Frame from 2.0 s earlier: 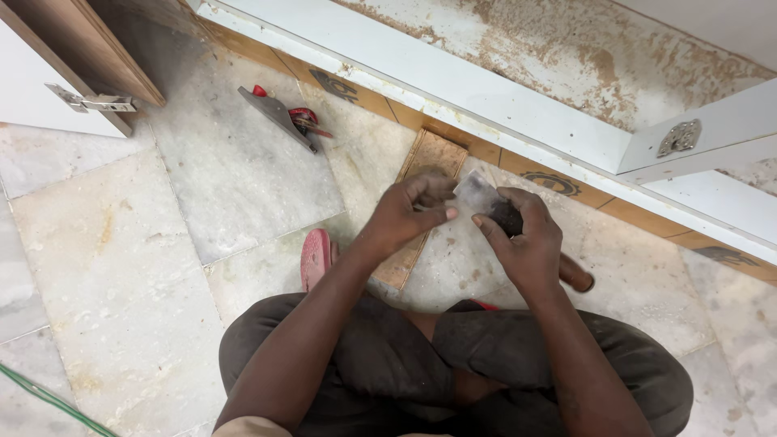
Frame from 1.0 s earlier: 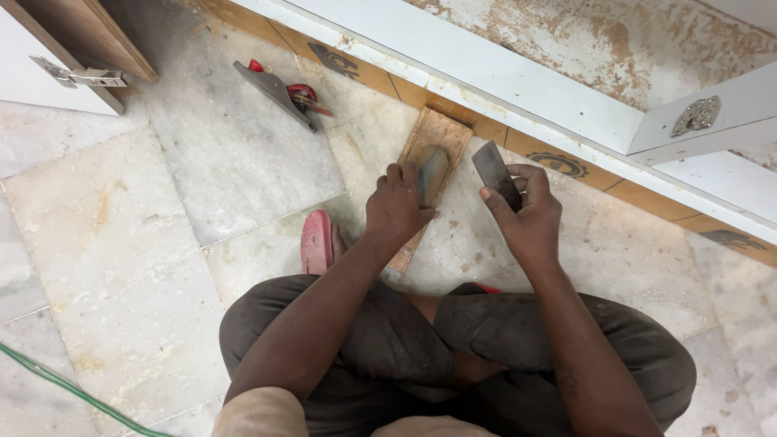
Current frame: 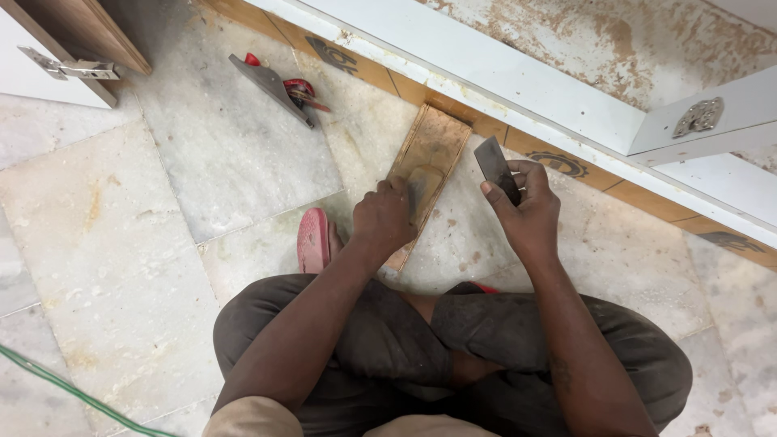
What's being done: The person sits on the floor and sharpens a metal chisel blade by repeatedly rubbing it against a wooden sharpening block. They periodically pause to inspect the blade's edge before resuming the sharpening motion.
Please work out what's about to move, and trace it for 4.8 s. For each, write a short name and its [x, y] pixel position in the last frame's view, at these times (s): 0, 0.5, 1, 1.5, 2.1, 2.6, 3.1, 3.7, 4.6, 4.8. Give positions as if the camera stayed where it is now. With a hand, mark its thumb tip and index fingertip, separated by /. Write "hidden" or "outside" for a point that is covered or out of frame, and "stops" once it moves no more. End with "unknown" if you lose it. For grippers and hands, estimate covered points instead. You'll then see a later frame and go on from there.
wide metal chisel with brown wooden handle: [507, 187] [505, 225] [507, 244] [500, 237] [502, 252] [504, 274] [500, 236] [502, 257] [502, 281] [499, 232]
left hand: [413, 227]/[394, 184] [423, 211]/[404, 177] [434, 241]/[433, 208] [445, 255]/[444, 186] [428, 266]/[444, 199] [426, 265]/[442, 200] [423, 259]/[432, 197] [430, 267]/[441, 199] [419, 283]/[435, 214] [421, 252]/[433, 188]
right hand: [484, 185]/[508, 169] [456, 205]/[465, 175] [448, 218]/[450, 193] [447, 208]/[451, 186] [445, 221]/[448, 206] [442, 228]/[443, 203] [445, 211]/[449, 187] [450, 220]/[453, 206] [443, 235]/[440, 210] [444, 208]/[447, 190]

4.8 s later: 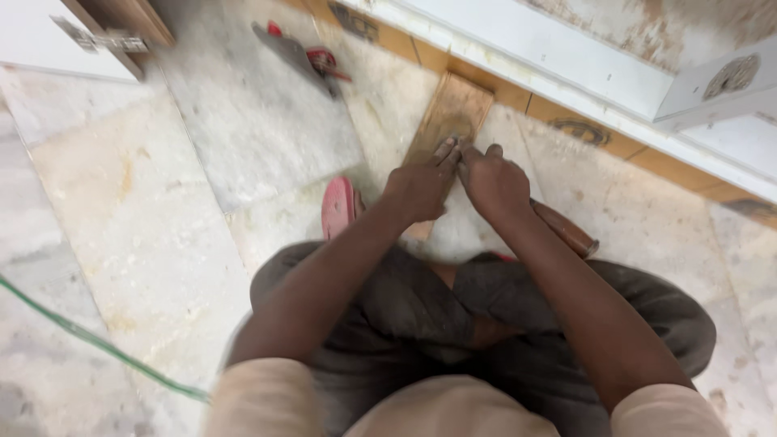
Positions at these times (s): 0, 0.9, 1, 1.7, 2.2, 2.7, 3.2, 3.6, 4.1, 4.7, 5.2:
wide metal chisel with brown wooden handle: [520, 197] [522, 193] [523, 208] [526, 190] [527, 188] [519, 204] [517, 232] [519, 230] [520, 233] [521, 199] [526, 185]
left hand: [441, 219]/[453, 155] [440, 223]/[452, 158] [437, 232]/[449, 167] [440, 211]/[452, 152] [441, 210]/[447, 157] [429, 224]/[442, 171] [427, 211]/[455, 173] [421, 232]/[450, 183] [426, 228]/[455, 176] [422, 210]/[448, 165] [430, 222]/[438, 182]
right hand: [465, 173]/[467, 156] [459, 176]/[462, 152] [458, 186]/[459, 157] [464, 170]/[464, 146] [459, 171]/[463, 148] [461, 179]/[461, 157] [454, 193]/[456, 171] [460, 192]/[459, 168] [457, 191]/[461, 163] [461, 181]/[465, 152] [459, 179]/[459, 156]

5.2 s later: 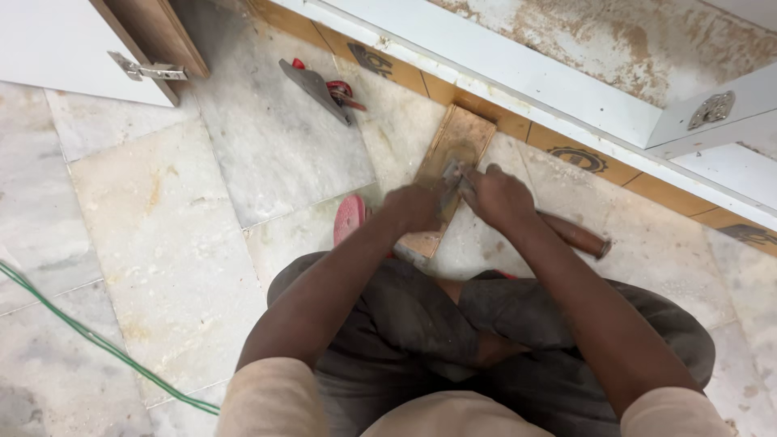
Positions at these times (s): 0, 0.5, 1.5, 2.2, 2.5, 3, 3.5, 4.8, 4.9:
wide metal chisel with brown wooden handle: [527, 211] [527, 230] [524, 243] [523, 221] [522, 219] [524, 206] [522, 216] [532, 205] [530, 236]
left hand: [434, 244]/[442, 206] [438, 246]/[445, 212] [440, 241]/[453, 196] [438, 218]/[451, 184] [433, 222]/[451, 186] [431, 209]/[449, 178] [433, 219]/[449, 187] [439, 229]/[451, 192] [436, 246]/[449, 205]
right hand: [462, 204]/[462, 182] [460, 210]/[465, 196] [463, 215]/[463, 196] [463, 201]/[467, 185] [463, 200]/[467, 177] [461, 188]/[464, 166] [459, 194]/[462, 175] [463, 197]/[464, 178] [461, 215]/[463, 199]

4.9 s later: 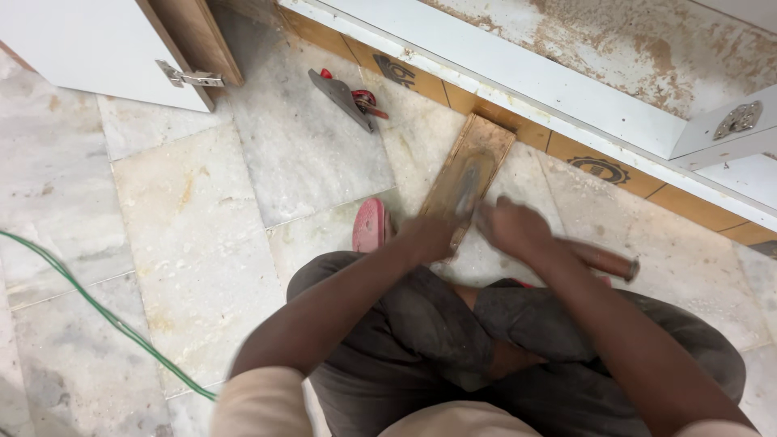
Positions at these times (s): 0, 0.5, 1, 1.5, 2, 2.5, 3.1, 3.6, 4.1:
wide metal chisel with brown wooden handle: [548, 240] [549, 244] [544, 255] [542, 245] [547, 230] [547, 222] [543, 250] [538, 254] [536, 251]
left hand: [453, 249]/[466, 209] [456, 252]/[472, 202] [445, 251]/[469, 215] [442, 245]/[461, 212] [441, 246]/[469, 206] [439, 235]/[462, 196] [443, 247]/[463, 209] [440, 257]/[461, 207] [448, 258]/[461, 202]
right hand: [478, 219]/[480, 204] [479, 226]/[475, 203] [478, 230]/[480, 211] [478, 219]/[480, 206] [481, 213]/[484, 194] [480, 204]/[481, 180] [472, 220]/[475, 200] stops

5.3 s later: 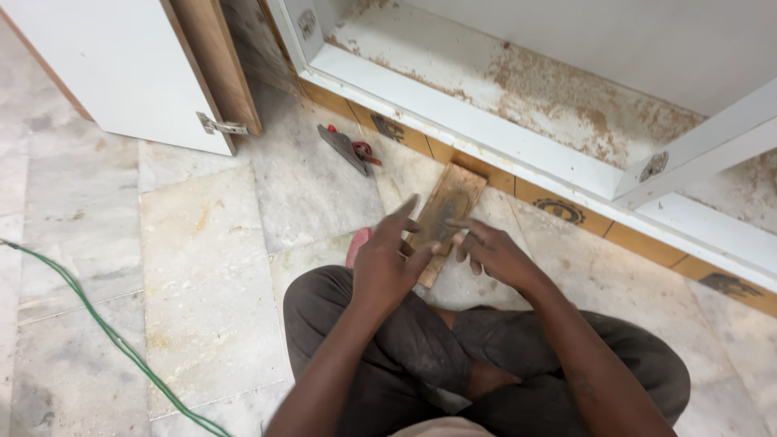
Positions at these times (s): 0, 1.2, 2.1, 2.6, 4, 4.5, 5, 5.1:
wide metal chisel with brown wooden handle: [483, 252] [547, 286] [567, 275] [565, 272] [570, 302] [569, 291] stops
left hand: [439, 252]/[417, 212] [553, 265]/[554, 264] [555, 232]/[561, 263] [570, 242]/[575, 255] [590, 240]/[577, 264] [589, 252]/[585, 264] [588, 253]/[574, 270] [587, 252]/[574, 269]
right hand: [460, 240]/[454, 227] [575, 249]/[513, 265] [604, 254]/[540, 261] [597, 261]/[537, 243] [599, 253]/[542, 252] [597, 258]/[541, 261] [599, 268]/[545, 277] [598, 265]/[549, 280]

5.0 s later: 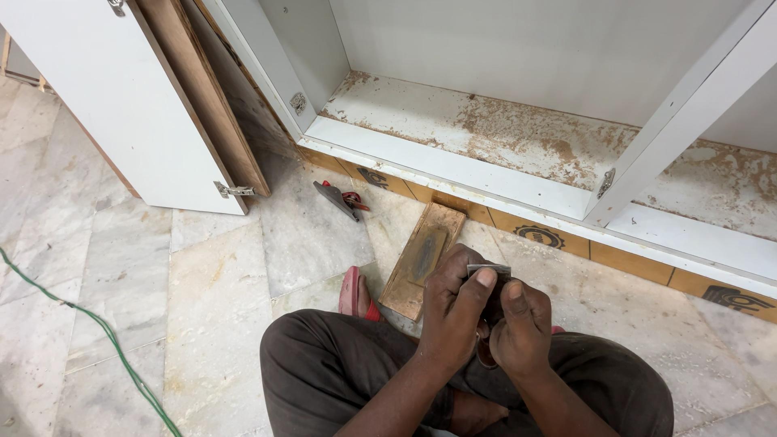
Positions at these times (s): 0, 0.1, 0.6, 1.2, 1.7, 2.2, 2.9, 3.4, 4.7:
wide metal chisel with brown wooden handle: [490, 306] [490, 306] [491, 304] [489, 302] [491, 304] [475, 285] [481, 297] [483, 300] [496, 305]
left hand: [486, 269]/[487, 290] [486, 269]/[487, 289] [493, 277]/[497, 281] [488, 276]/[487, 288] [488, 274]/[493, 282] [443, 319]/[435, 315] [436, 329]/[423, 306] [436, 324]/[426, 283] [431, 317]/[444, 279]
right hand: [519, 289]/[480, 303] [519, 286]/[484, 307] [518, 292]/[481, 299] [513, 294]/[479, 306] [513, 287]/[483, 304] [453, 262]/[454, 245] [434, 292]/[433, 268] [434, 287]/[430, 271] [450, 288]/[446, 268]

